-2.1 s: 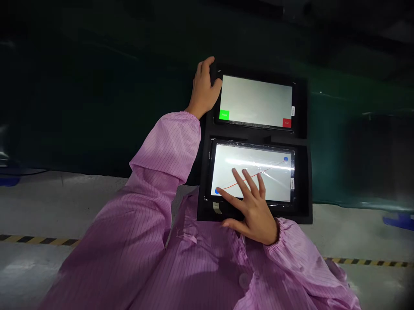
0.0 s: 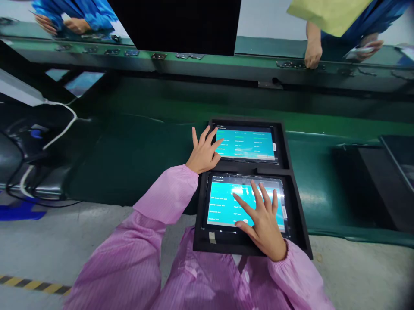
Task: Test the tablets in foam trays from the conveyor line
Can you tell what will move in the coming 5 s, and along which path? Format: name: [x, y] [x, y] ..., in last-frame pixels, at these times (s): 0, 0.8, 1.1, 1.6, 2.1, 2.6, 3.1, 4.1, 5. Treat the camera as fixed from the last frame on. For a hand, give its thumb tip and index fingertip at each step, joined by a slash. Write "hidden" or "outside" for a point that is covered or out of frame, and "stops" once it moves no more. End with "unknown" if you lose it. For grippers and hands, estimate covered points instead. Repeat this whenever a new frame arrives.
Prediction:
left hand: [215, 152]/[225, 141] [243, 154]/[244, 140] [247, 177]/[259, 176] [199, 168]/[215, 163] [210, 163]/[218, 148] [208, 172]/[215, 159] [212, 170]/[219, 158] [234, 151]/[242, 146] [223, 128]/[224, 125]
right hand: [231, 222]/[234, 194] [232, 229]/[242, 200] [216, 267]/[215, 234] [234, 234]/[231, 209] [218, 255]/[215, 218] [246, 223]/[242, 203] [253, 218]/[247, 201] [266, 214]/[258, 197] [244, 217]/[239, 192]

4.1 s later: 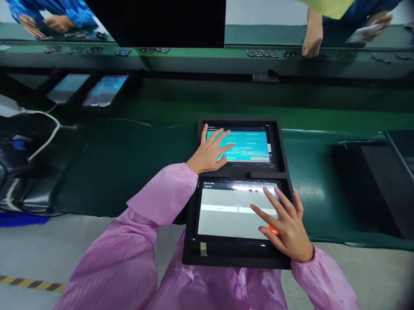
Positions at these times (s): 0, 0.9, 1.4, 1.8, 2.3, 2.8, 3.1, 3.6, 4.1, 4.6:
black tablet: [237, 211] [237, 211] [237, 211] [237, 211] [237, 211] [237, 211] [237, 211] [239, 209] [238, 216] [241, 224]
left hand: [225, 155]/[235, 148] [213, 129]/[216, 126] [213, 127]/[215, 128] [219, 147]/[219, 118] [213, 153]/[191, 108] [219, 155]/[204, 106] [214, 164]/[208, 113] [209, 184]/[209, 174] [198, 197]/[197, 177] [207, 233]/[194, 193]
right hand: [259, 225]/[251, 206] [235, 227]/[231, 201] [260, 123]/[258, 122] [266, 118]/[260, 108] [279, 149]/[278, 119] [265, 147]/[277, 111] [262, 144]/[274, 111] [243, 196]/[242, 179] [229, 197]/[238, 184] [241, 243]/[240, 195]

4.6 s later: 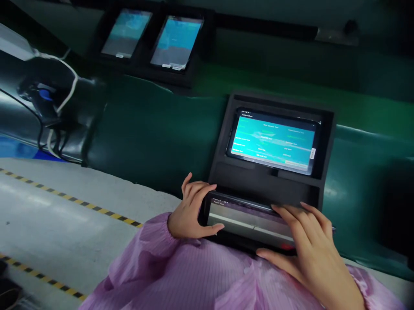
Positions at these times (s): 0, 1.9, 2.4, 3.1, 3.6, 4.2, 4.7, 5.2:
black foam tray: [268, 174] [268, 174] [268, 174] [268, 174] [287, 180] [362, 118] [405, 109] [398, 73]
black tablet: [274, 141] [274, 141] [274, 141] [274, 141] [300, 150] [407, 92] outside outside
black tablet: [256, 222] hidden [263, 233] [262, 230] [279, 225] [348, 133] [368, 103] [354, 47]
black foam tray: [152, 40] [152, 40] [152, 40] [152, 40] [152, 40] [152, 40] [208, 49] [215, 55]
black tablet: [126, 34] [126, 34] [126, 34] [126, 34] [126, 34] [126, 34] [175, 33] [184, 42]
black tablet: [177, 43] [177, 43] [177, 43] [177, 43] [177, 43] [177, 43] [240, 50] [246, 53]

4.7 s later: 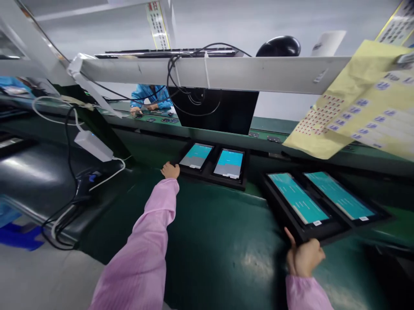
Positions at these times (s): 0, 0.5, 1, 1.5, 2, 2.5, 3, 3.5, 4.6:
black foam tray: [320, 202] [301, 186] [325, 196] stops
black tablet: [339, 195] [322, 187] [349, 201] stops
black tablet: [298, 199] [277, 174] [298, 186] stops
black foam tray: [212, 162] [216, 164] [220, 164] [220, 209] [245, 281] [247, 284] stops
black tablet: [196, 156] [199, 158] [202, 158] [194, 198] [208, 259] [211, 262] [211, 262] [211, 262] [210, 273]
black tablet: [229, 164] [233, 165] [237, 165] [250, 210] [289, 292] [289, 295] [289, 295] [289, 295] [290, 309]
left hand: [177, 163]/[171, 162] [176, 167]/[174, 163] [183, 165]/[179, 164] [156, 212]/[159, 209] [156, 305]/[154, 298] [203, 263]/[214, 249] [204, 248]/[214, 233] [211, 223]/[217, 213] [221, 249]/[220, 223]
right hand: [308, 236]/[310, 237] [276, 191]/[273, 201] [249, 185]/[254, 188] [283, 247]/[287, 253] outside [294, 294]/[285, 274] [300, 289]/[290, 266] [288, 235]/[293, 240] [281, 282]/[286, 240]

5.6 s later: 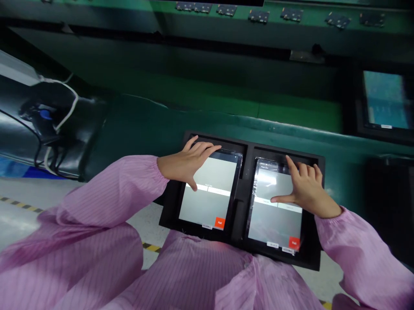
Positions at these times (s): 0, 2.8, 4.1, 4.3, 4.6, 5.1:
black foam tray: [243, 196] [243, 196] [243, 196] [243, 196] [243, 196] [248, 178]
black tablet: [209, 189] [212, 184] [211, 187] [211, 187] [211, 187] [213, 170]
black tablet: [277, 205] [290, 200] [280, 207] [280, 207] [280, 207] [283, 191]
left hand: [201, 190]/[221, 148] [201, 168]/[211, 155] [207, 208]/[214, 191] [187, 219]/[196, 204] [179, 228]/[187, 217] [197, 202]/[171, 164]
right hand: [266, 196]/[286, 156] [320, 175]/[317, 166] [295, 234]/[301, 222] [269, 244]/[269, 234] [257, 248]/[256, 238] [282, 226]/[335, 211]

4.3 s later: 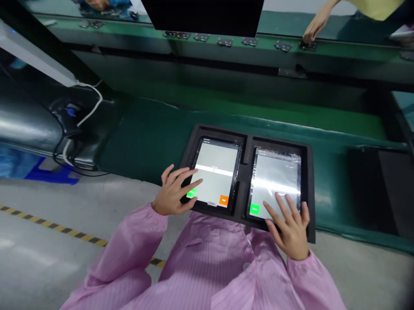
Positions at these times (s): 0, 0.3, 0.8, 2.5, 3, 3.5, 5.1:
black foam tray: [245, 178] [245, 178] [247, 163] [291, 95] stops
black tablet: [215, 173] [215, 173] [216, 157] [276, 86] stops
black tablet: [276, 185] [276, 185] [277, 172] [320, 96] [320, 96] [320, 96] hidden
left hand: [194, 195]/[203, 182] [186, 206]/[193, 196] [201, 189]/[181, 151] unknown
right hand: [268, 219]/[267, 204] [258, 224]/[256, 211] [279, 210]/[323, 190] [253, 142]/[253, 140] [255, 142]/[253, 139] [247, 132]/[241, 129] [233, 118]/[233, 119]

